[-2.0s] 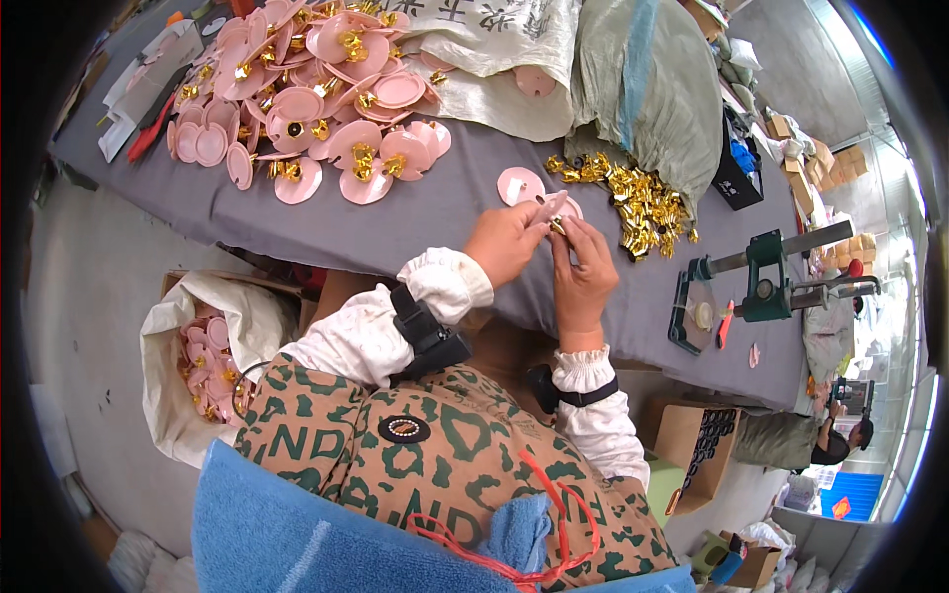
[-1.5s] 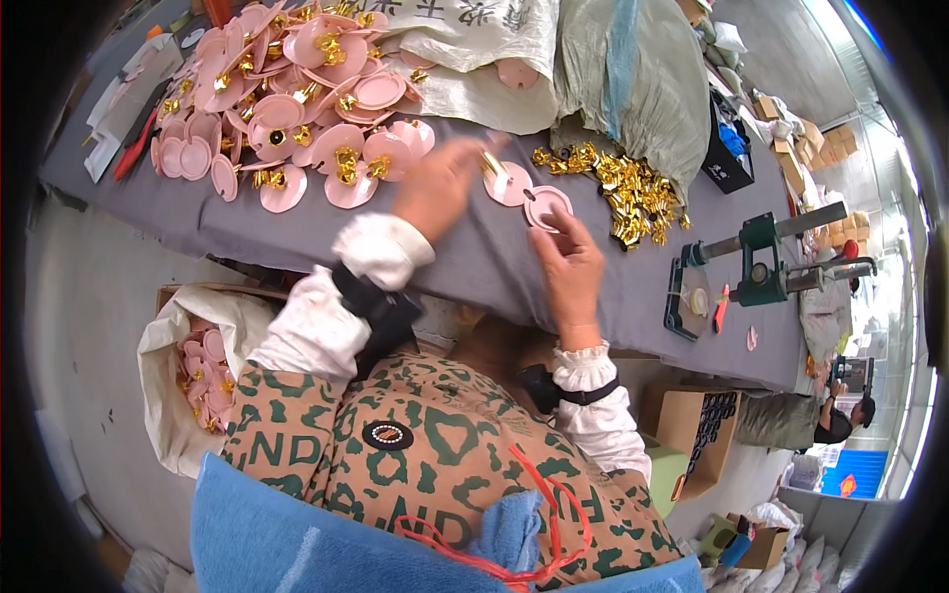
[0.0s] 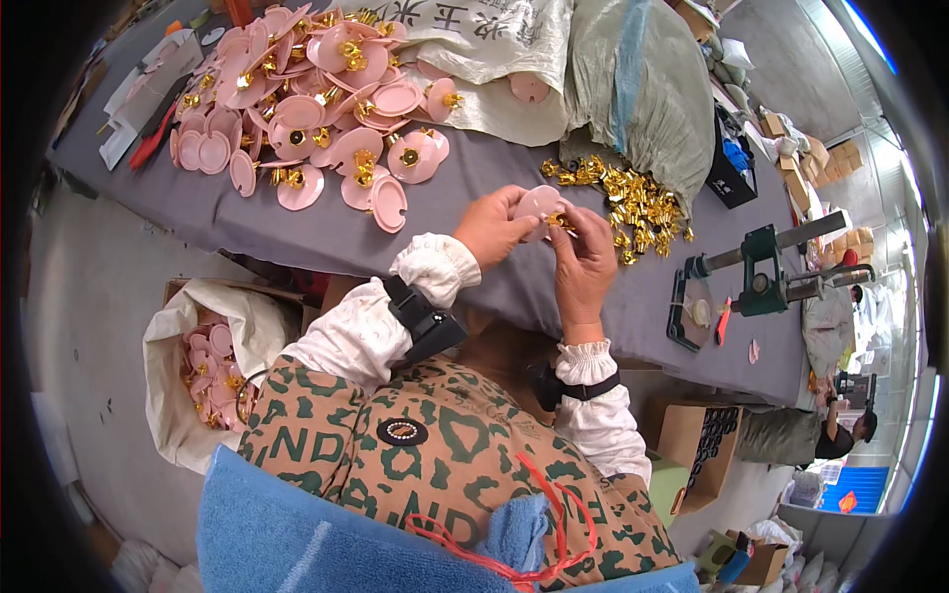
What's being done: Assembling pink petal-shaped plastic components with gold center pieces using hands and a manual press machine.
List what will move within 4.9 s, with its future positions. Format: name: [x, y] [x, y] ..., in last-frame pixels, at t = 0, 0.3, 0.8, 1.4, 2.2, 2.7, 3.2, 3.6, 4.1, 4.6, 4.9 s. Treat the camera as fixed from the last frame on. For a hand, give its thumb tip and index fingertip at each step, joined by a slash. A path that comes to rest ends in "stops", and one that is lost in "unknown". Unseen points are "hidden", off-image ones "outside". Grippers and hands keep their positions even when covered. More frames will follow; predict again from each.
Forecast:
pink notched plastic disc: [537, 209] [542, 215] [548, 215] [552, 222] [464, 106] hidden hidden hidden hidden hidden hidden
pink notched plastic disc: [559, 215] [559, 215] [559, 215] [559, 215] [559, 215] [559, 215] [551, 212] [557, 225] [562, 228] [507, 166] [465, 86]
pink notched plastic disc: [389, 203] [389, 203] [389, 203] [389, 203] [386, 190] [470, 110] stops
gold center piece: hidden hidden hidden hidden [631, 233] [624, 257] [589, 247] [567, 241] [562, 240] [504, 187] [449, 92]
left hand: [537, 220]/[539, 203] [540, 235]/[544, 218] [542, 229]/[547, 210] [541, 244]/[561, 221] [397, 235]/[408, 214] [520, 213]/[536, 183] [547, 216]/[551, 212] [550, 236]/[553, 227] [541, 249]/[557, 226] [491, 186]/[516, 161] [495, 151]/[495, 117]
right hand: [556, 228]/[566, 211] [556, 236]/[567, 218] [563, 240]/[570, 226] [560, 238]/[565, 228] [623, 239]/[631, 230] [615, 254]/[624, 248] [586, 256]/[599, 242] [568, 253]/[578, 238] [560, 253]/[570, 239] [534, 237]/[536, 220] [613, 289]/[613, 279]

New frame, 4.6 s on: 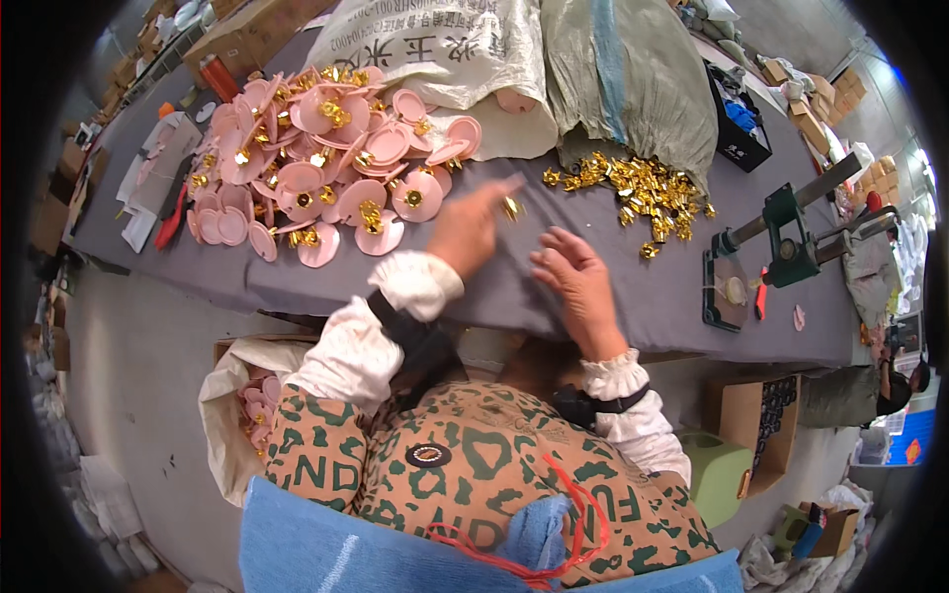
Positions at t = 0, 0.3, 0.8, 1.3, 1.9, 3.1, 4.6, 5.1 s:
green manual press machine: [783, 242] [783, 242] [783, 242] [787, 247] [759, 285] [565, 150] [556, 152] [555, 151]
pink notched plastic disc: [509, 187] [450, 117] hidden hidden hidden hidden hidden hidden
gold center piece: [510, 208] [437, 126] hidden hidden hidden hidden hidden hidden
left hand: [498, 210]/[516, 180] [495, 173]/[488, 139] [585, 213]/[572, 174] [729, 226]/[731, 202] [744, 270]/[733, 259] [553, 151]/[557, 142] [531, 227]/[514, 168] [534, 238]/[497, 185]
right hand: [550, 251]/[551, 232] [641, 286]/[640, 276] [710, 335]/[746, 330] [696, 306]/[750, 305] [677, 371]/[725, 342] [518, 287]/[554, 240] [551, 273]/[557, 243] outside

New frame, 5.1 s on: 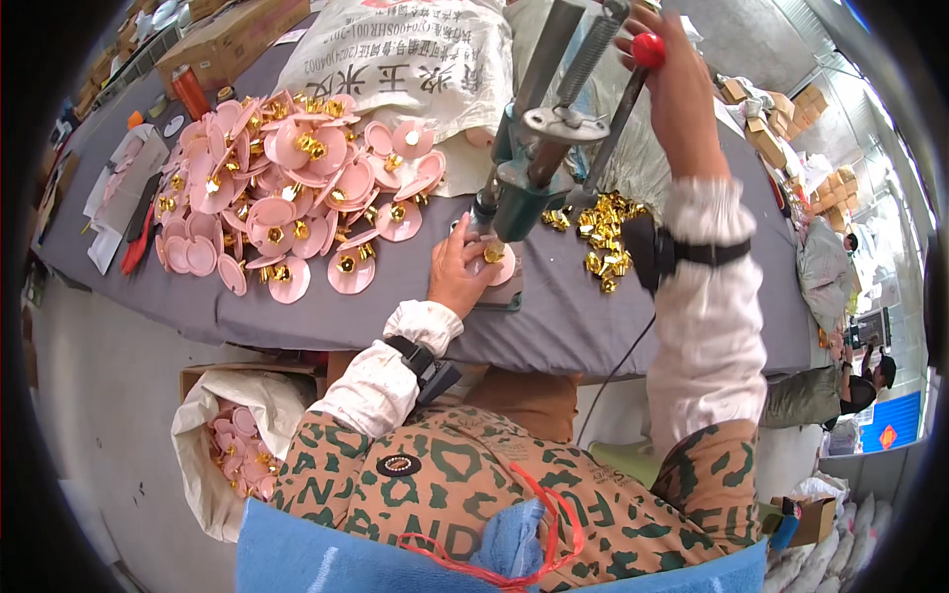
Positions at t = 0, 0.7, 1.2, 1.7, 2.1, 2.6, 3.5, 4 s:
green manual press machine: [522, 185] [547, 177] [564, 178] [575, 163] [558, 166] [558, 171] [542, 166] [534, 161]
pink disc with gold center: [495, 261] [495, 255] [498, 253] [453, 267] [398, 287] stops
pink disc with gold center: [351, 268] [351, 268] [351, 268] [351, 268] [359, 261] [450, 273] [488, 255] [498, 250]
left hand: [500, 270]/[465, 218] [506, 266]/[473, 211] [510, 266]/[485, 215] [466, 274]/[444, 232] [364, 263]/[346, 248] [450, 277]/[434, 243] [496, 250]/[500, 180] [498, 253]/[482, 195]
right hand: [654, 41]/[639, 3] [613, 313]/[619, 254] [588, 346]/[579, 336] [669, 42]/[654, 10] [652, 38]/[641, 6] [658, 49]/[646, 7] [641, 10]/[628, 17] [644, 13]/[627, 4]

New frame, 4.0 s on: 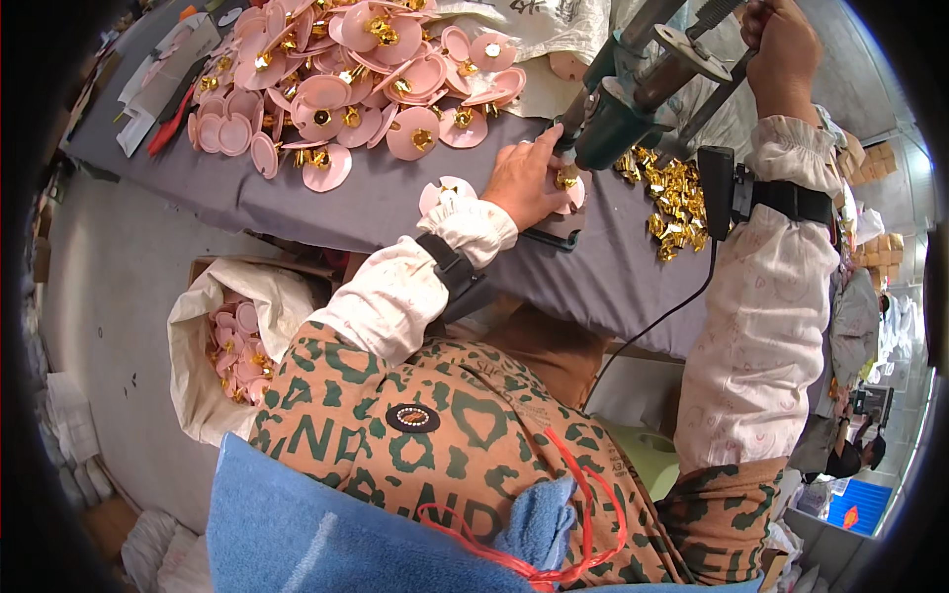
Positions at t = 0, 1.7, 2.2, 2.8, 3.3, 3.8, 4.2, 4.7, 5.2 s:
green manual press machine: [615, 111] [630, 122] [630, 113] [629, 103] [617, 121] [626, 125] [626, 119] [631, 124] [619, 118]
pink disc with gold center: [446, 199] [446, 199] [449, 221] hidden hidden hidden hidden hidden hidden
pink disc with gold center: [565, 187] [539, 185] [440, 213] hidden hidden hidden hidden hidden hidden
pink disc with gold center: [414, 133] [414, 133] [414, 133] [414, 133] [465, 154] [580, 192] [573, 188] [517, 173] [443, 199]
pink disc with gold center: [463, 126] [463, 126] [463, 126] [463, 126] [463, 126] [463, 126] [463, 126] [463, 126] [511, 160]
left hand: [561, 192]/[559, 125] [544, 198]/[539, 149] [441, 221]/[437, 203] [325, 203]/[316, 183] [475, 165]/[471, 127] [571, 202]/[565, 146] [572, 205]/[565, 140] [527, 195]/[518, 139] [510, 161]/[506, 129]

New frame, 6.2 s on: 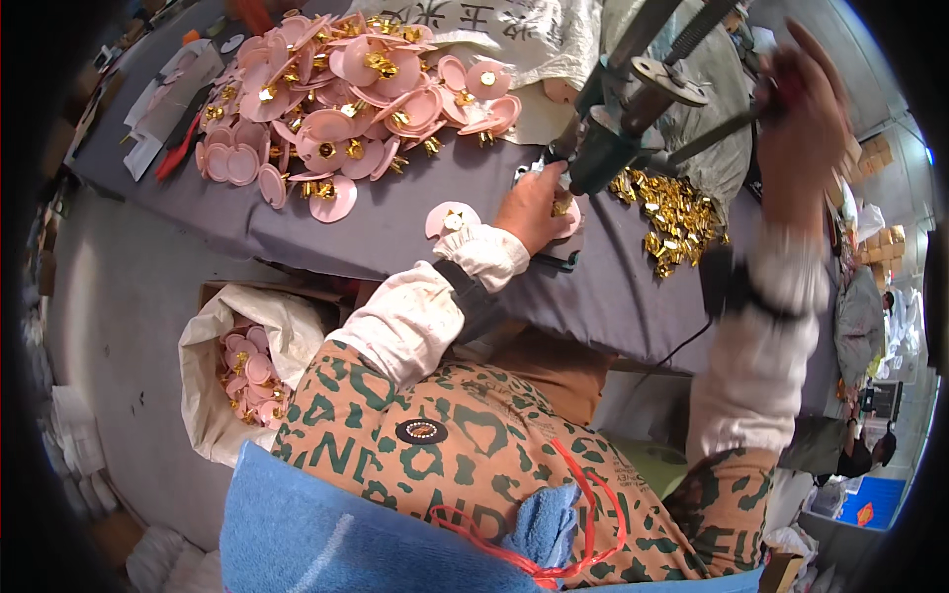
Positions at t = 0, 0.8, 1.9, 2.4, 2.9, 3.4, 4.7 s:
green manual press machine: [605, 136] [631, 139] hidden [623, 143] [623, 146] [623, 135] [630, 140]
pink disc with gold center: [562, 213] [432, 234] hidden hidden hidden hidden hidden
pink disc with gold center: [332, 197] [332, 197] [332, 197] [521, 218] [572, 213] [568, 206] [481, 218]
left hand: [576, 219]/[569, 166] [434, 219]/[430, 188] [313, 233]/[299, 211] [514, 222]/[502, 174] [571, 217]/[565, 164] [562, 210]/[556, 157] [567, 222]/[557, 180]
right hand: [802, 75]/[793, 56] [772, 50]/[774, 18] unknown

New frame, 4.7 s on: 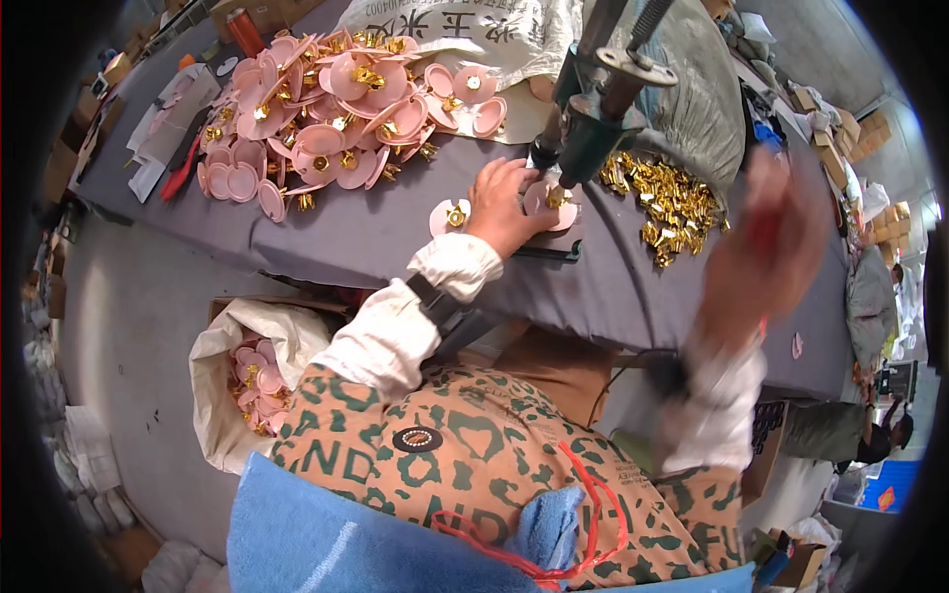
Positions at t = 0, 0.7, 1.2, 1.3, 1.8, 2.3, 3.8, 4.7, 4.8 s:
pink disc with gold center: [451, 219] [451, 219] [332, 271] [278, 328] hidden hidden hidden hidden hidden
pink disc with gold center: [552, 205] [477, 181] [323, 269] hidden hidden hidden hidden hidden hidden
pink disc with gold center: hidden hidden hidden hidden [392, 162] [529, 207] hidden [443, 206] [443, 206]
pink disc with gold center: hidden hidden hidden hidden [499, 113] [499, 113] [496, 106] [556, 202] [556, 203]
left hand: [552, 217]/[537, 176] [486, 182]/[475, 150] [332, 277]/[330, 253] [303, 291]/[299, 265] [395, 179]/[397, 161] [540, 215]/[534, 191] [499, 128]/[516, 105] [558, 213]/[546, 180] [556, 213]/[543, 176]
right hand: [762, 179]/[755, 168] outside outside outside outside outside outside [764, 147]/[751, 145] [756, 205]/[739, 210]

